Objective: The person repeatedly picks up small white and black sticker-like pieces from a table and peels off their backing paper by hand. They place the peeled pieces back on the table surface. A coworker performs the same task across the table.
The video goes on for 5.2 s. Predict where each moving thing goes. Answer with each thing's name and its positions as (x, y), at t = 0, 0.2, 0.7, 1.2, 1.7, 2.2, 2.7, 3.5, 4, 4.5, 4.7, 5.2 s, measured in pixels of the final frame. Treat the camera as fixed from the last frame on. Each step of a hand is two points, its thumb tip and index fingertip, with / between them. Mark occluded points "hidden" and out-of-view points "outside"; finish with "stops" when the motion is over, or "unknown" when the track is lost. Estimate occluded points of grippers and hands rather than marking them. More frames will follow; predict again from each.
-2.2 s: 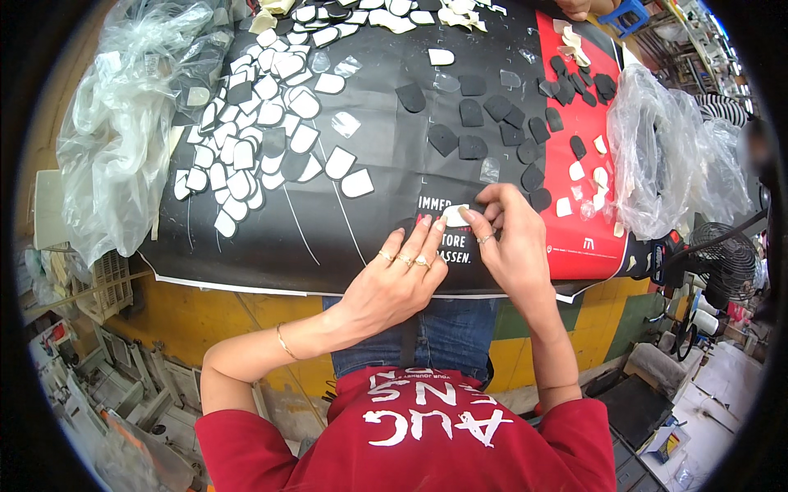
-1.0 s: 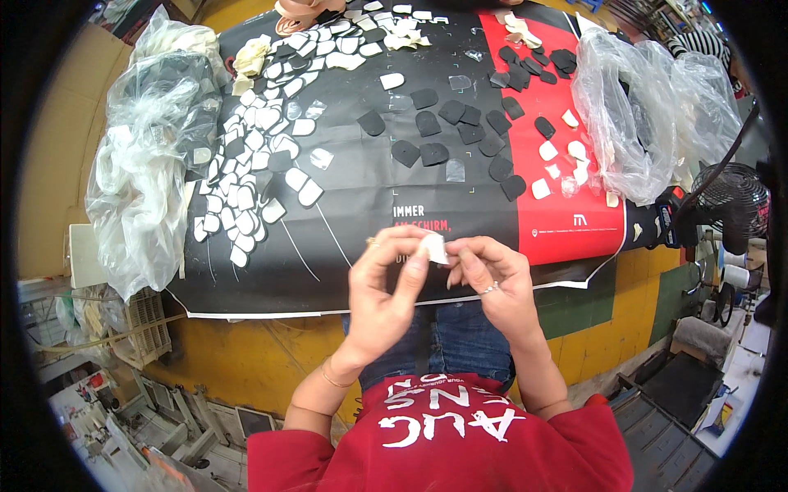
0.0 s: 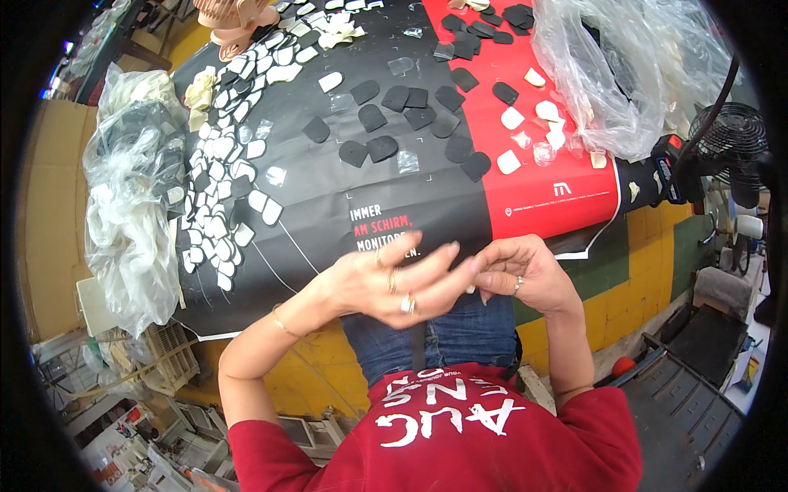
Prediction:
white arch-shaped sticker: (472, 287) (499, 253) (458, 243) (420, 224) (380, 217) (378, 215) (385, 212) (398, 205) (282, 223) stops
white arch-shaped sticker: (508, 162) (508, 162) (508, 162) (508, 162) (508, 162) (508, 162) (508, 162) (508, 162) (508, 161) (450, 223) (441, 225) (442, 225)
black arch-shaped piece: (475, 166) (475, 167) (443, 186) (407, 208) (403, 219) (397, 219) (398, 216) (400, 210) (282, 226) stops
left hand: (447, 273)/(459, 262) (458, 203)/(480, 173) (423, 221)/(401, 213) (421, 222)/(401, 211) (409, 245)/(406, 225) (409, 247)/(405, 224) (408, 246)/(406, 218) (404, 243)/(406, 215) (301, 243)/(282, 225) (441, 249)/(440, 233) (434, 240)/(438, 232) (434, 245)/(436, 234)
right hand: (478, 278)/(468, 267) (503, 257)/(500, 248) (472, 245)/(468, 233) (449, 217)/(452, 208) (419, 204)/(423, 199) (417, 203)/(424, 199) (419, 205)/(423, 200) (423, 186)/(439, 176) (517, 160)/(537, 153) (461, 212)/(462, 206) (452, 217)/(455, 209) (448, 220)/(454, 210)

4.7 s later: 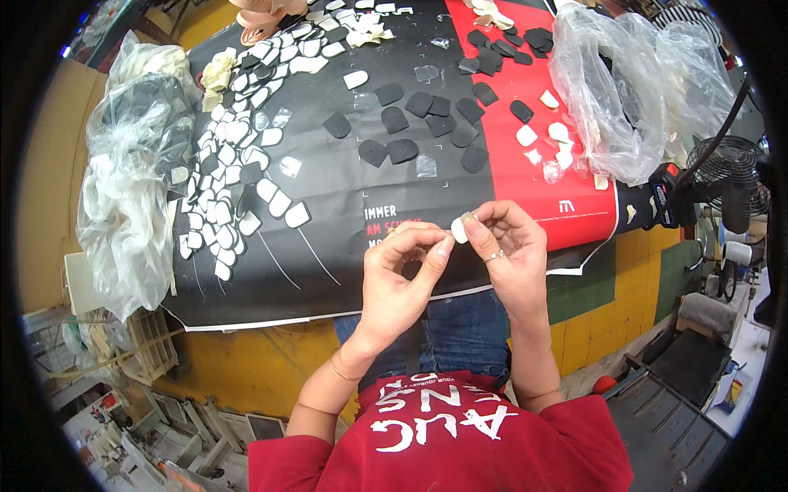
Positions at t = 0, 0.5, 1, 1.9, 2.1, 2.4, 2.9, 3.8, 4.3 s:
white arch-shaped sticker: (459, 230) (460, 230) (460, 232) (456, 234) (456, 234) (458, 233) (457, 234) (450, 224) (524, 204)
left hand: (448, 245)/(450, 237) (446, 249)/(449, 239) (448, 251)/(450, 241) (446, 253)/(448, 240) (446, 252)/(448, 241) (449, 252)/(450, 242) (448, 251)/(448, 239) (431, 238)/(431, 230) (479, 212)/(477, 173)
right hand: (468, 224)/(469, 216) (463, 226)/(468, 217) (463, 227)/(468, 218) (461, 229)/(465, 220) (461, 229)/(466, 220) (462, 229)/(468, 220) (460, 231)/(469, 218) (506, 192)/(520, 169) (515, 206)/(516, 196)

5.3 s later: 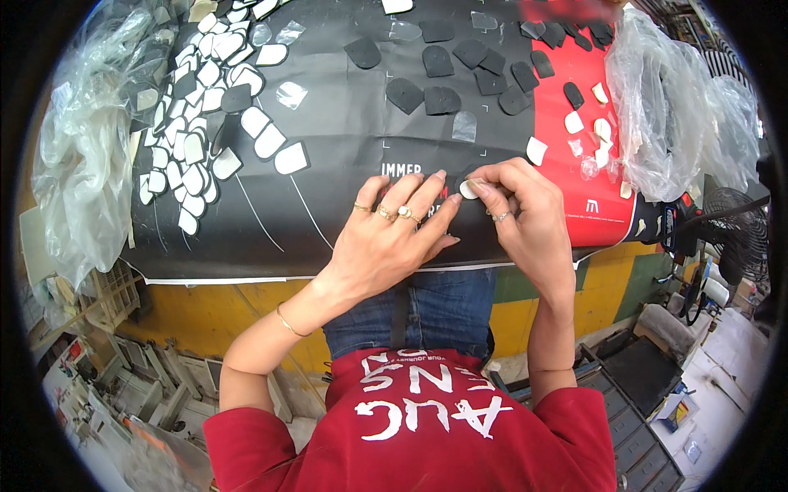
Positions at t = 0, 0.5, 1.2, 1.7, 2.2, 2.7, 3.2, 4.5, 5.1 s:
white arch-shaped sticker: (469, 189) (467, 189) (467, 187) (468, 185) (467, 184) (284, 169) stops
white arch-shaped sticker: (536, 150) (536, 150) (536, 150) (536, 150) (536, 150) (523, 146) (496, 225) (512, 170) (501, 168)
black arch-shaped piece: (513, 101) (513, 101) (513, 101) (513, 101) (513, 101) (513, 101) (513, 101) (500, 163) (498, 162)
left hand: (440, 236)/(453, 201) (439, 236)/(452, 202) (442, 234)/(451, 196) (442, 234)/(452, 196) (439, 225)/(449, 187) (339, 210)/(319, 172) (477, 225)/(474, 215) (462, 199)/(478, 179) (458, 205)/(478, 183)
right hand: (478, 184)/(477, 177) (475, 183)/(475, 177) (471, 179)/(481, 175) (477, 174)/(497, 162) (477, 161)/(494, 148) (521, 143)/(537, 137) (499, 221)/(499, 201) (523, 169)/(523, 161) (509, 162)/(513, 157)

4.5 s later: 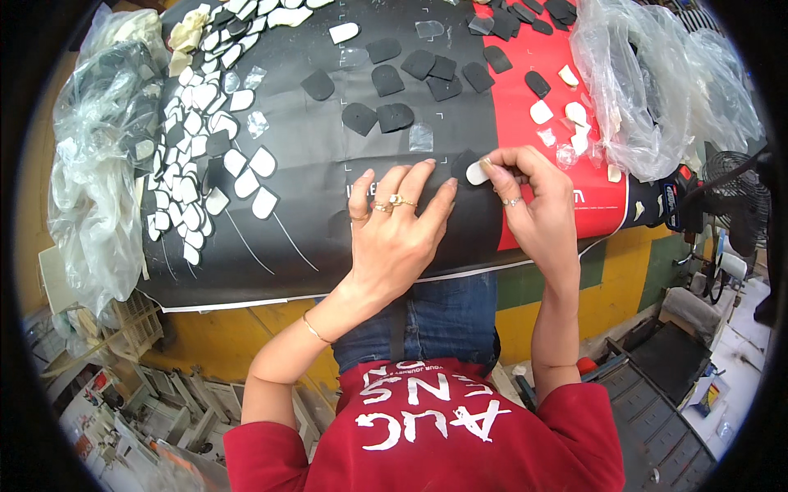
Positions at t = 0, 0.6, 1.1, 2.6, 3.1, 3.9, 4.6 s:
white arch-shaped sticker: (478, 172) (465, 170) (463, 169) (462, 169) (466, 164) (358, 168) (358, 168)
left hand: (438, 208)/(448, 186) (436, 215)/(451, 190) (435, 215)/(450, 191) (430, 220)/(455, 188) (429, 213)/(449, 181) (347, 212)/(338, 176) (354, 226)/(328, 192)
right hand: (491, 169)/(492, 161) (477, 165)/(480, 158) (476, 163)/(478, 158) (471, 162)/(481, 160) (481, 137)/(502, 124) (448, 133)/(454, 131) (450, 131)/(458, 105)

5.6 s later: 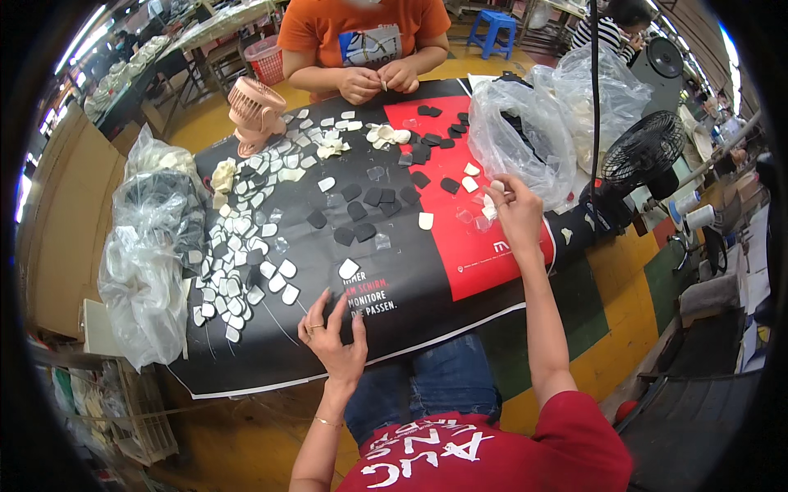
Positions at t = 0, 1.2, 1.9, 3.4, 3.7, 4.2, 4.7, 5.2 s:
white arch-shaped sticker: (496, 188) (407, 299) (411, 299) (458, 238) (456, 238) (457, 241) (423, 241) (440, 302)
left hand: (357, 317)/(343, 296) (399, 314)/(395, 302) (410, 319)/(408, 306) (449, 251)/(453, 238) (449, 256)/(452, 238) (450, 262)/(455, 242) (415, 246)/(416, 239) (419, 309)/(427, 295)
right hand: (487, 190)/(497, 174) (425, 318)/(424, 308) (421, 318)/(420, 309) (463, 251)/(461, 246) (461, 253)/(460, 246) (463, 254)/(463, 250) (477, 245)/(483, 246) (441, 294)/(428, 275)

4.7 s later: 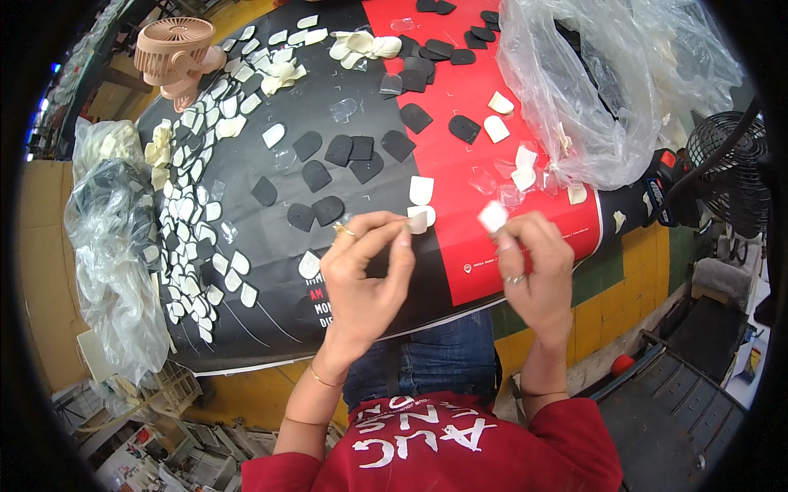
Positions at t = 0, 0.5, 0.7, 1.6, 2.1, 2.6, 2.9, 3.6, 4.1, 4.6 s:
white arch-shaped sticker: (249, 294) (249, 294) (249, 294) (246, 296) (250, 272) stops
white arch-shaped sticker: (416, 223) (433, 318) (423, 319) (329, 260) (378, 212) (427, 213) (399, 232) (367, 258) stops
black arch-shaped piece: hidden hidden hidden hidden hidden (406, 226) (397, 235) (378, 256) stops
left hand: (403, 233)/(404, 222) (405, 322)/(415, 311) (380, 316)/(390, 302) (321, 327)/(293, 296) (410, 290)/(380, 242) (371, 381)/(364, 373) (385, 286)/(368, 255) (364, 289)/(346, 273) stops
right hand: (497, 234)/(506, 235) (435, 313)/(421, 274) (428, 318)/(410, 280) (327, 259)/(324, 242) (381, 212)/(377, 197) (428, 213)/(425, 197) (402, 233)/(402, 220) (367, 255)/(372, 244) stops

